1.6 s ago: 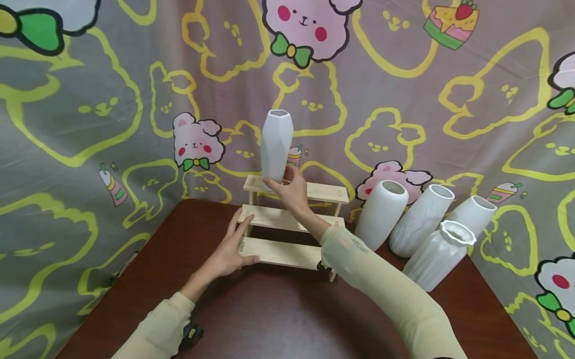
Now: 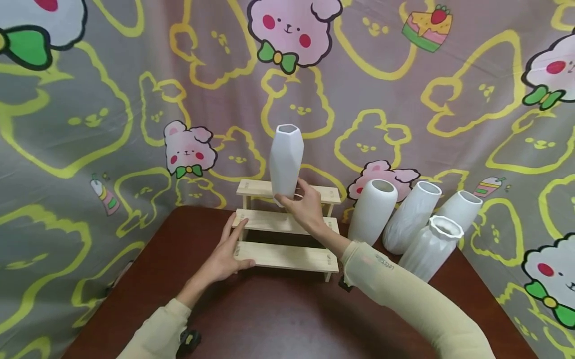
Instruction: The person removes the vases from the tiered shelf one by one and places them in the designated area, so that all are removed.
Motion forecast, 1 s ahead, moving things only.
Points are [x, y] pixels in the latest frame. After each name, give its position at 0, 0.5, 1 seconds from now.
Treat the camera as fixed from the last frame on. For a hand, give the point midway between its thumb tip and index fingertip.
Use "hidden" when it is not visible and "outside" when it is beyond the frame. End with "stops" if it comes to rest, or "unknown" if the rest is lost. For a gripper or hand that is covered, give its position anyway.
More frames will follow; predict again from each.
white faceted vase with hexagonal mouth: [287, 162] [324, 189] [368, 217]
right hand: [281, 187] [314, 214] [352, 238]

